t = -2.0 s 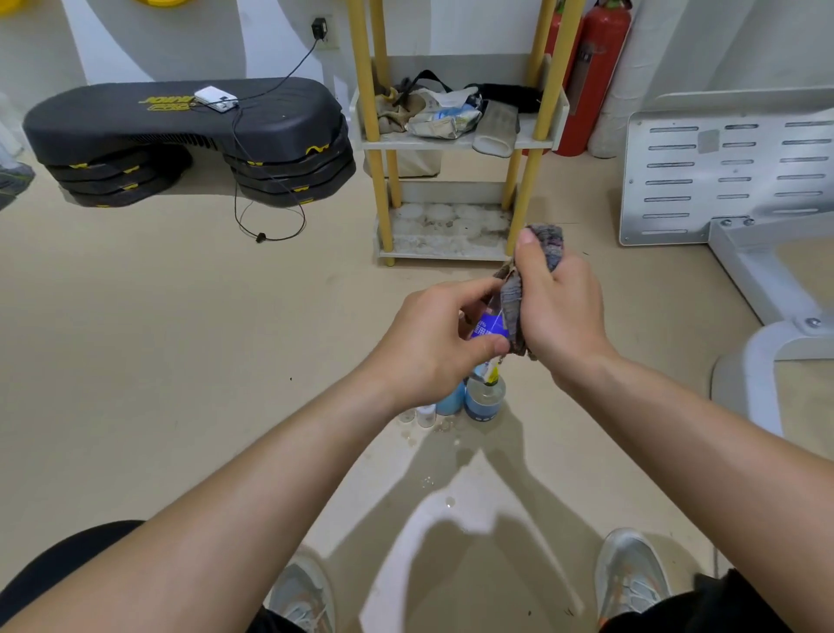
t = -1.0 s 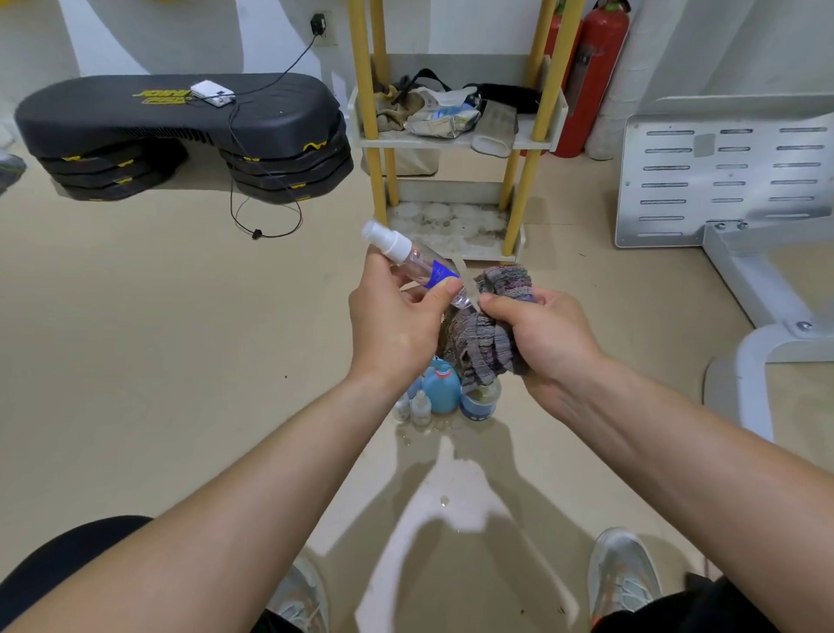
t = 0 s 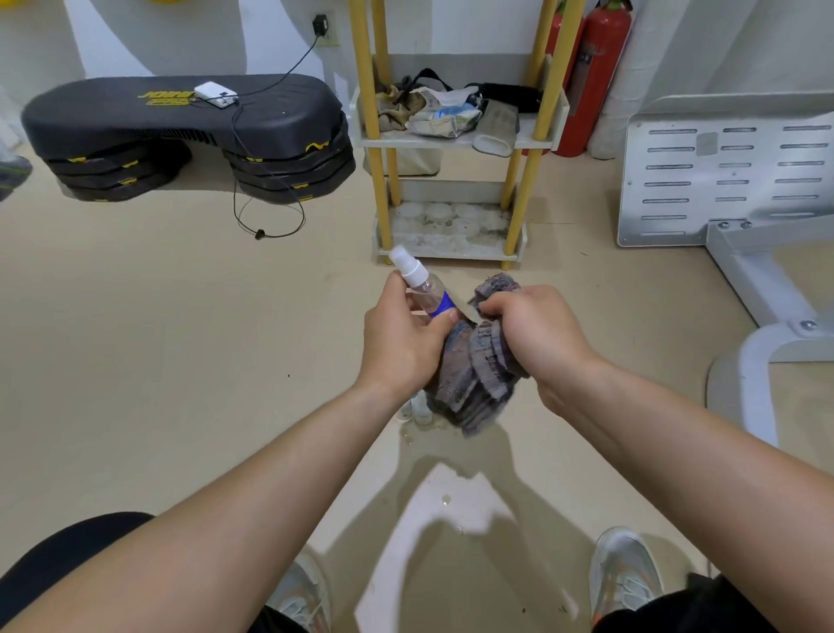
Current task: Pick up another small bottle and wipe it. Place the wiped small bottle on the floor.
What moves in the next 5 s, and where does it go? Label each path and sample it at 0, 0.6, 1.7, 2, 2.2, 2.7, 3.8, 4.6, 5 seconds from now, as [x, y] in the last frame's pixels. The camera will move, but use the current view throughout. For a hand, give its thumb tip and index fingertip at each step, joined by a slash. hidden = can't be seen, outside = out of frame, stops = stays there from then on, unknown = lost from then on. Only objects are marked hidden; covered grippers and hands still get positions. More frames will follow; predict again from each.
gray striped cloth: [474, 363] [410, 447] [340, 496] [367, 501] [415, 500] [480, 477] [440, 402] [491, 375] [472, 342]
small clear spray bottle with purple label: [427, 290] [352, 385] [284, 466] [293, 469] stops
small white spray bottle: [422, 410] [422, 410] [422, 410] [422, 410] [422, 410] [423, 403] [427, 364] [506, 316] [487, 306]
left hand: [456, 308]/[431, 290] [377, 397]/[367, 388] [292, 466]/[284, 466] [321, 493]/[321, 508] [374, 453]/[370, 457] [424, 398]/[422, 400] [432, 383]/[442, 382] [478, 280]/[489, 266] [461, 256]/[466, 263]
right hand: [482, 307]/[483, 319] [406, 403]/[398, 414] [341, 466]/[342, 478] [366, 460]/[364, 471] [419, 446]/[418, 457] [483, 439]/[477, 450] [441, 360]/[420, 352] [493, 229]/[433, 297] [474, 239]/[429, 296]

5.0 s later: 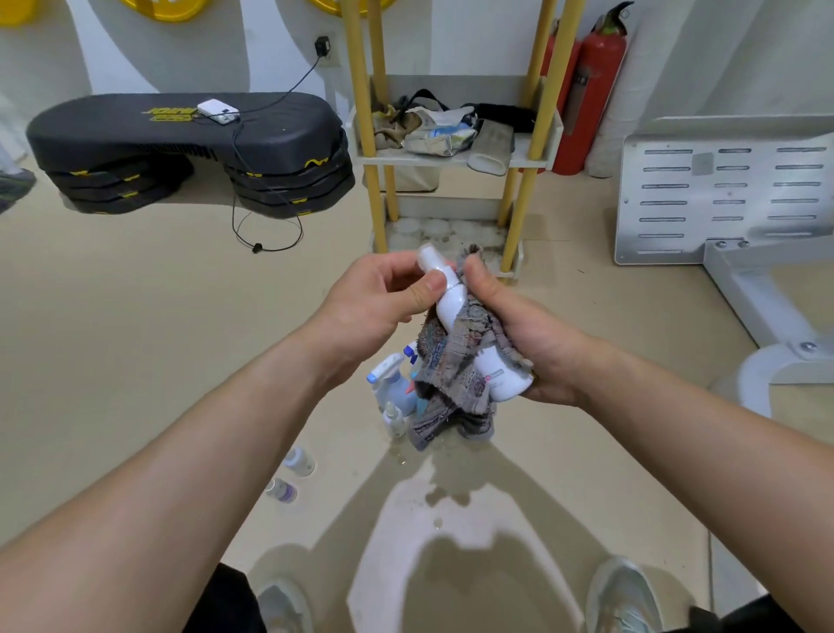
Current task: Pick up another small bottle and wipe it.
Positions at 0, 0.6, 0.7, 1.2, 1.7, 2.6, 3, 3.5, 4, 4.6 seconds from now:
gray striped cloth: [456, 368] [456, 385] [459, 407] [457, 383] [441, 351] [524, 285] [528, 279] [528, 277] [498, 275] [490, 286]
small white spray bottle: [474, 329] [466, 352] [477, 340] [442, 299] [482, 322] [514, 357] [512, 349] [511, 356] [471, 337] [457, 329]
left hand: [446, 279]/[452, 285] [450, 279]/[456, 278] [450, 282]/[459, 258] [447, 292]/[439, 280] [429, 268]/[418, 278] [521, 397]/[489, 367] [517, 387]/[499, 359] [508, 373]/[513, 365] [488, 339]/[487, 334] [469, 342]/[470, 337]
right hand: [457, 263]/[413, 318] [425, 360]/[421, 351] [447, 347]/[421, 343] [418, 341]/[437, 326] [444, 285]/[439, 300] [538, 212]/[520, 250] [548, 202]/[528, 238] [540, 196]/[514, 233] [493, 243]/[495, 242] [506, 242]/[478, 253]

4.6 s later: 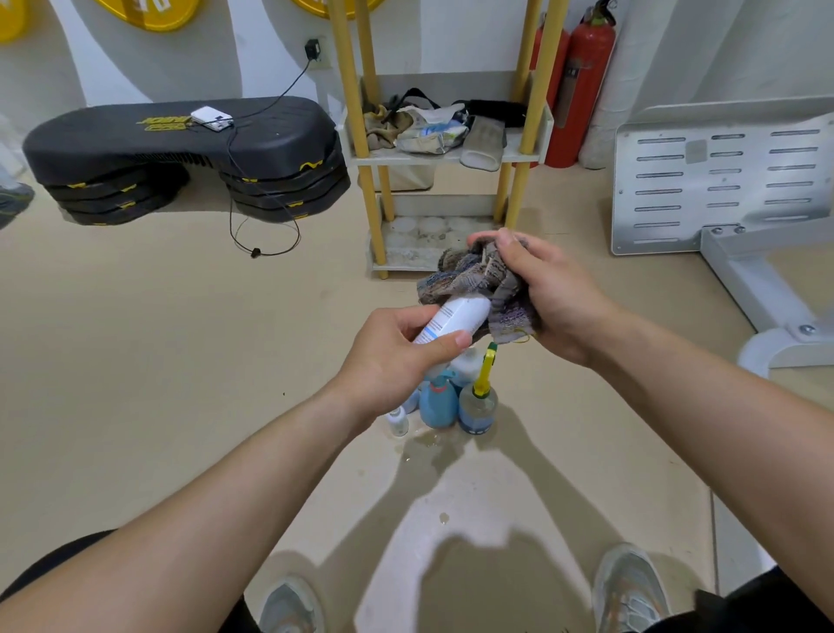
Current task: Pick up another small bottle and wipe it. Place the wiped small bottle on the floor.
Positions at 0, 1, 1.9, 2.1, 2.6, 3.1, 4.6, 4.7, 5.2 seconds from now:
gray striped cloth: [482, 281] [472, 271] [436, 299] [468, 291] [446, 334] [443, 351] [335, 540] [337, 537] [379, 520]
small white spray bottle: [452, 324] [463, 325] [434, 282] [438, 291] [398, 278] [402, 270] [294, 510] [298, 513] [306, 509]
left hand: [464, 335]/[465, 331] [475, 314]/[459, 300] [444, 309]/[432, 301] [447, 291]/[434, 288] [419, 291]/[384, 273] [424, 283]/[395, 259] [292, 516]/[297, 509] [297, 520]/[300, 512] [337, 529]/[339, 530]
right hand: [496, 237]/[470, 249] [509, 228]/[464, 247] [447, 277]/[430, 266] [481, 266]/[461, 282] [453, 291]/[441, 302] [452, 306]/[439, 318] [331, 518]/[313, 520] [334, 515]/[319, 517] [379, 481]/[375, 494]

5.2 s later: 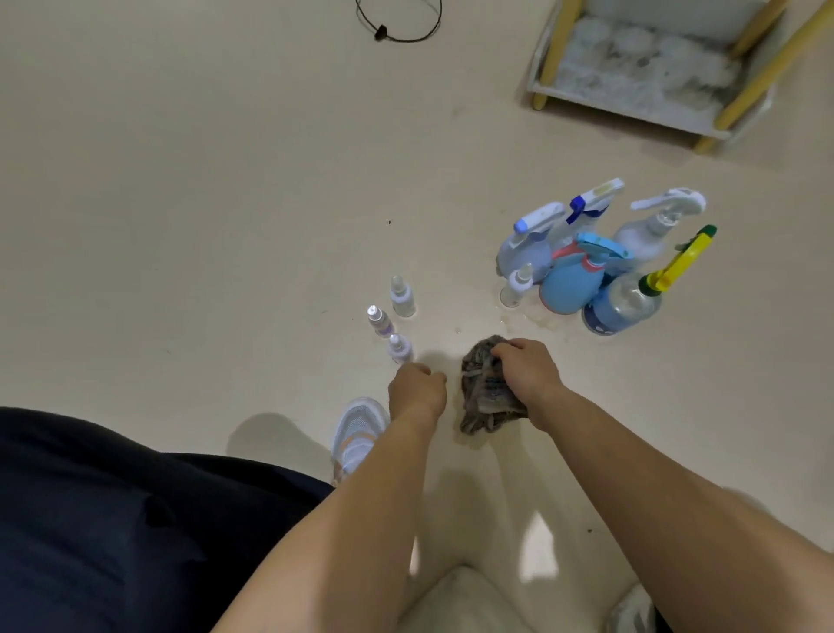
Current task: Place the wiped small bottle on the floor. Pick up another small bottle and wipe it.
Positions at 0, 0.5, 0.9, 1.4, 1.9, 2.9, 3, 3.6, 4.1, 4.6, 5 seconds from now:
gray striped cloth: [487, 388] [568, 375] [560, 327] [596, 263] [779, 242] [792, 219] [787, 222] [781, 222] outside outside outside
small white spray bottle: [516, 287] [517, 286] [518, 287] [575, 252] outside outside outside outside [833, 25] [796, 48] outside
left hand: [433, 378]/[433, 379] [535, 303]/[504, 273] [527, 293]/[523, 283] [581, 273]/[597, 281] outside outside outside outside outside outside/[804, 22] outside
right hand: [499, 349]/[488, 361] [596, 353]/[568, 350] [589, 307]/[576, 296] [614, 222]/[595, 228] outside/[787, 106] outside/[794, 61] outside/[799, 59] outside/[806, 60] outside [831, 36]/outside outside

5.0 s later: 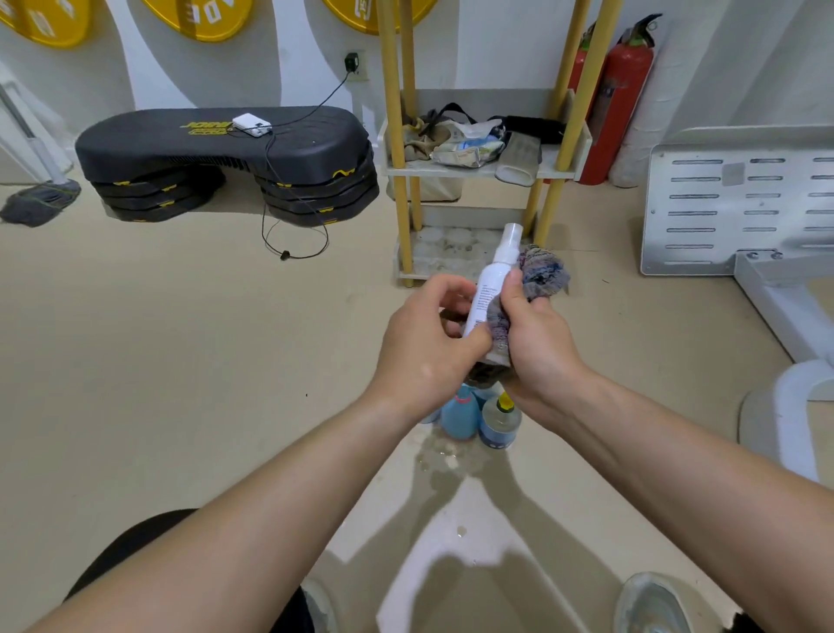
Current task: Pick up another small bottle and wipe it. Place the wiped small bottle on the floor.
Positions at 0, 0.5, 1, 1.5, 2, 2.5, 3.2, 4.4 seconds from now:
gray striped cloth: [502, 320] [538, 282] [549, 277] [552, 283] [546, 288] [548, 278] [485, 360] [364, 550]
small white spray bottle: [490, 290] [514, 361] [533, 338] [533, 347] [525, 360] [515, 337] [464, 342] [311, 538]
left hand: [488, 329]/[480, 298] [531, 376]/[525, 372] [529, 343]/[536, 354] [533, 344]/[551, 368] [513, 347]/[541, 377] [514, 349]/[519, 356] [475, 382]/[466, 362] [317, 537]/[309, 535]
right hand: [509, 269]/[489, 290] [566, 222]/[533, 258] [611, 212]/[570, 252] [603, 214]/[562, 257] [592, 222]/[563, 267] [582, 220]/[539, 258] [487, 295]/[461, 328] [353, 503]/[350, 534]

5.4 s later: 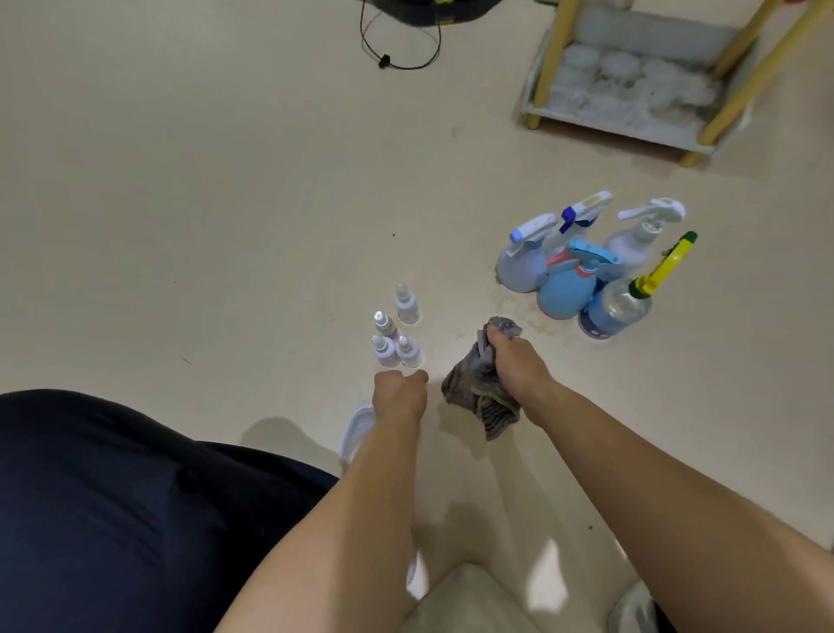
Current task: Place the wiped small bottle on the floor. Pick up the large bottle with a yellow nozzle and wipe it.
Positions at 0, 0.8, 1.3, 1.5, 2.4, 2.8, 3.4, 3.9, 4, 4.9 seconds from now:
gray striped cloth: [482, 381] [645, 400] [659, 366] [663, 367] [821, 219] outside [793, 193] outside outside outside
large spray bottle with yellow nozzle: [620, 304] [620, 304] [640, 294] [639, 295] [760, 309] [752, 289] [704, 289] [774, 289] [749, 292] [774, 180]
left hand: [427, 375]/[415, 384] [610, 337]/[599, 324] [660, 294]/[654, 285] [656, 289]/[655, 284] outside/[805, 209] outside [733, 177]/[782, 164] outside outside outside
right hand: [491, 326]/[479, 353] [674, 347]/[651, 369] [698, 333]/[664, 338] [707, 334]/[671, 337] outside/[821, 213] outside outside outside outside outside/[789, 144]

